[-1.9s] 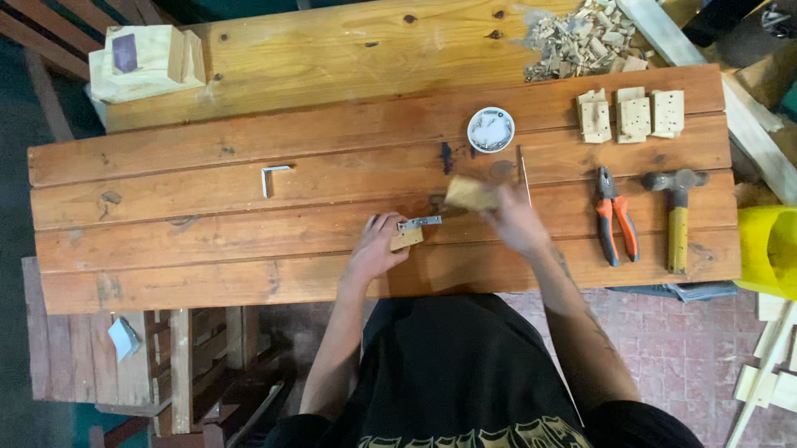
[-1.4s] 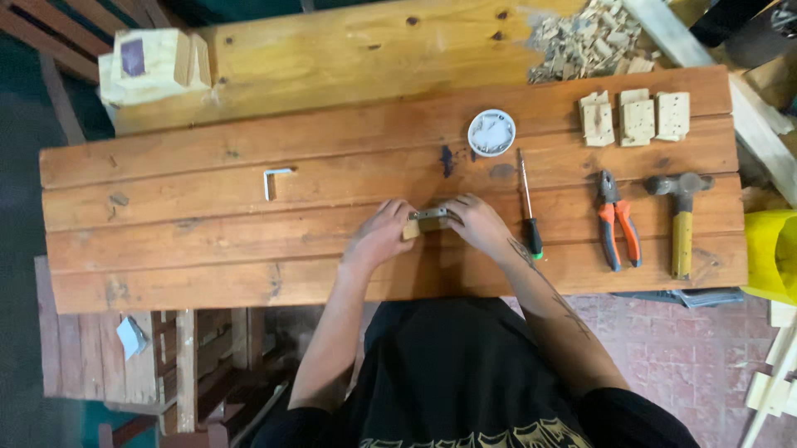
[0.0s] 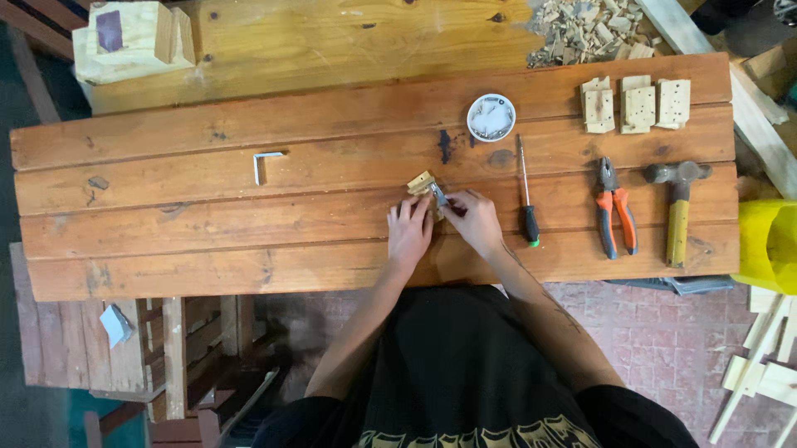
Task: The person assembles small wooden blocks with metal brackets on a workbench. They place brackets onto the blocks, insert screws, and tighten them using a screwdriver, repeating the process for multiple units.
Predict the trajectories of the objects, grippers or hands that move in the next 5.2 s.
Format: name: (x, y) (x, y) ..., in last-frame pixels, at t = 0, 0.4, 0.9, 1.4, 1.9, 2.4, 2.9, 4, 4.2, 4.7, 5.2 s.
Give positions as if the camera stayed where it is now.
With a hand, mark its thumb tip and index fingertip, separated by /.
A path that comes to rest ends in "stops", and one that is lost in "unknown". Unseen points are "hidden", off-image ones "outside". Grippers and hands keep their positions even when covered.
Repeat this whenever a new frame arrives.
small metal screw: hidden hidden hidden hidden hidden hidden (466, 183) (448, 204) stops
left hand: (430, 214)/(431, 198) (430, 213)/(436, 193) (430, 211)/(436, 192) (440, 217)/(447, 202) stops
right hand: (442, 207)/(446, 199) (448, 207)/(447, 200) (451, 205)/(449, 200) (451, 205)/(450, 200) (455, 209)/(450, 199) (501, 114)/(495, 113) (469, 181)/(470, 179) (450, 207)/(452, 205) stops

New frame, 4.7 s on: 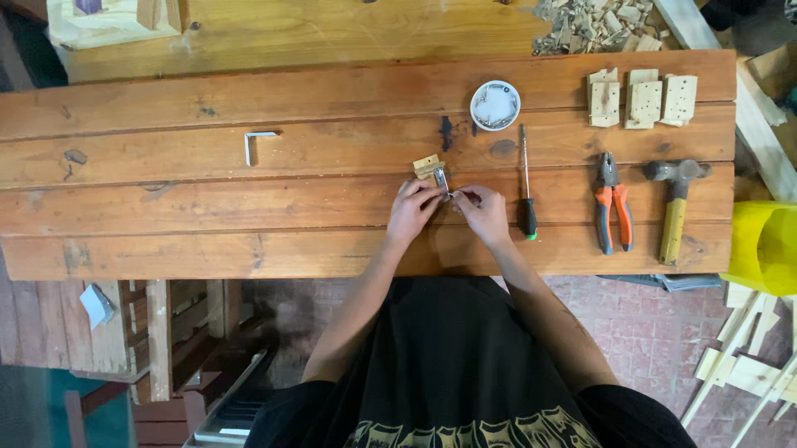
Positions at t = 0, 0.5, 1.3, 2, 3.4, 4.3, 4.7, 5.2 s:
screwdriver with black and green handle: (528, 193) (528, 193) (530, 196) (531, 186) (468, 202) (479, 200) (471, 193) (464, 193)
right hand: (458, 194)/(457, 193) (453, 196)/(454, 194) (515, 207)/(554, 193) (516, 183)/(531, 161) (464, 183)/(486, 190) (485, 199)/(489, 184) (471, 210)/(456, 188) (473, 189)/(467, 173)

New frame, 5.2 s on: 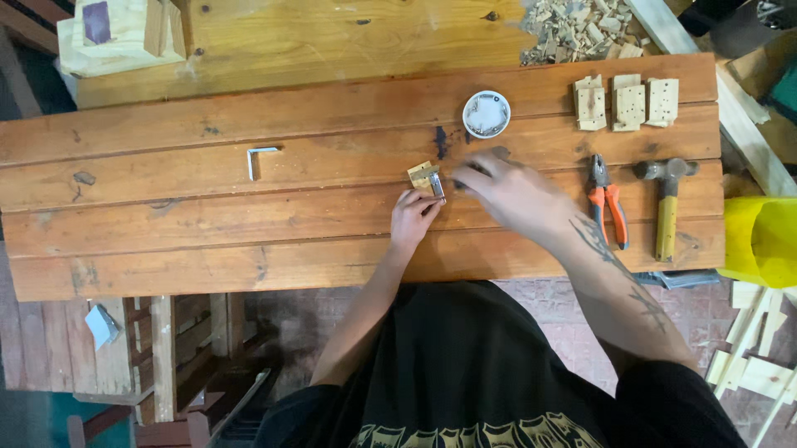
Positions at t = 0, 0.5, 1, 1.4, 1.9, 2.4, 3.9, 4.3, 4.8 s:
screwdriver with black and green handle: (458, 185) (456, 189) (446, 176) (442, 182) (446, 185) (445, 184) (511, 183) (515, 193) (503, 199)
right hand: (469, 188)/(463, 174) (464, 197)/(459, 189) (459, 188)/(444, 182) (437, 194)/(442, 181) (464, 184)/(458, 184) (459, 173)/(466, 188) (508, 184)/(522, 181) (523, 208)/(536, 199) (481, 114)/(481, 112)

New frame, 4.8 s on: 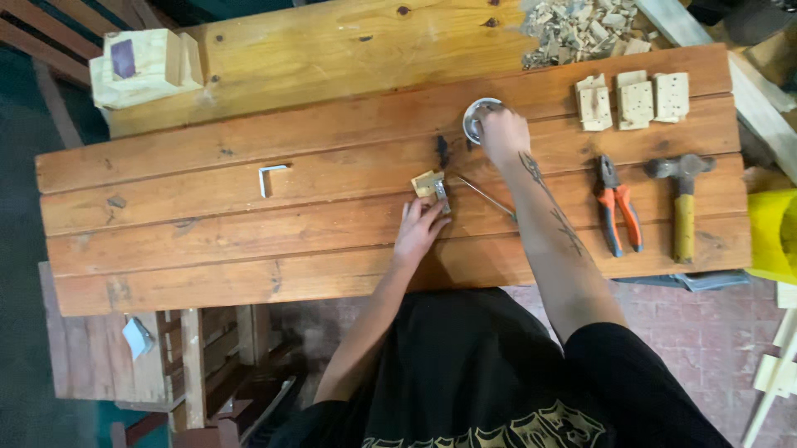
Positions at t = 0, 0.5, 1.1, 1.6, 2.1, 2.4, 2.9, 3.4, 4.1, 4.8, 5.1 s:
screwdriver with black and green handle: (498, 205) (498, 205) (498, 205) (498, 205) (498, 205) (498, 205) (498, 205) (498, 205) (515, 199) (456, 185) (444, 185)
left hand: (451, 219)/(446, 201) (449, 219)/(443, 201) (450, 219)/(442, 202) (444, 211)/(440, 207) (442, 211)/(441, 205) (442, 210)/(442, 204) (438, 209)/(435, 197) (436, 195)/(436, 190) stops
right hand: (478, 123)/(478, 121) (479, 119)/(476, 115) (450, 195)/(447, 190) (443, 192)/(443, 188) (446, 191)/(448, 187) (446, 188)/(449, 186) (442, 190)/(446, 188) (440, 192)/(444, 188) (520, 210)/(534, 192) (447, 188)/(460, 171) (451, 194)/(452, 172)

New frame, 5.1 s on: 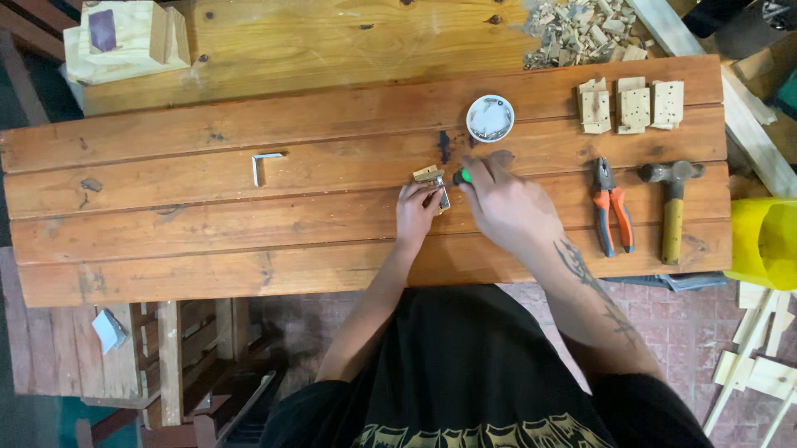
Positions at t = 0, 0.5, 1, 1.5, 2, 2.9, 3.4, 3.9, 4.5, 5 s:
screwdriver with black and green handle: (457, 179) (446, 176) (441, 181) (452, 183) (445, 176) (439, 184) (443, 176) (437, 182) (436, 185) (446, 183)
right hand: (467, 188)/(468, 166) (454, 179)/(444, 165) (450, 197)/(443, 176) (458, 189)/(456, 179) (459, 190)/(452, 180) (444, 194)/(441, 190) (450, 181)/(447, 184) (455, 185)/(438, 189) (449, 186)/(442, 194) (437, 171)/(438, 178)

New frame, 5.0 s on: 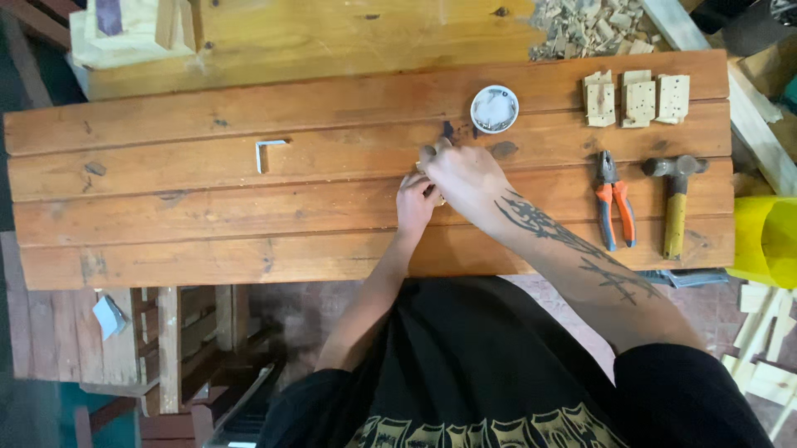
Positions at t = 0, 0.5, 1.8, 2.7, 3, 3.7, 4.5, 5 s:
small wooden block with metal bracket: (421, 165) (429, 162) (349, 155) (341, 148) stops
small drilled wooden block: (440, 198) (441, 189) (367, 185) (350, 178) stops
screwdriver with black and green handle: (450, 169) (458, 168) (541, 185) stops
small drilled wooden block: (600, 100) (600, 100) (600, 100) (600, 100) (600, 100) (600, 100) (491, 150) (437, 194)
left hand: (439, 185)/(437, 185) (443, 179)/(443, 177) (353, 168)/(345, 166) (335, 149)/(335, 170) (334, 151)/(333, 171) (340, 163)/(329, 155) (466, 175)/(464, 151) (425, 208)/(414, 200)
right hand: (441, 156)/(442, 163) (458, 173)/(480, 182) (382, 194)/(380, 178) (370, 182)/(369, 173) (370, 180)/(368, 172) (398, 175)/(417, 151) (497, 166)/(515, 153) (442, 210)/(443, 188)

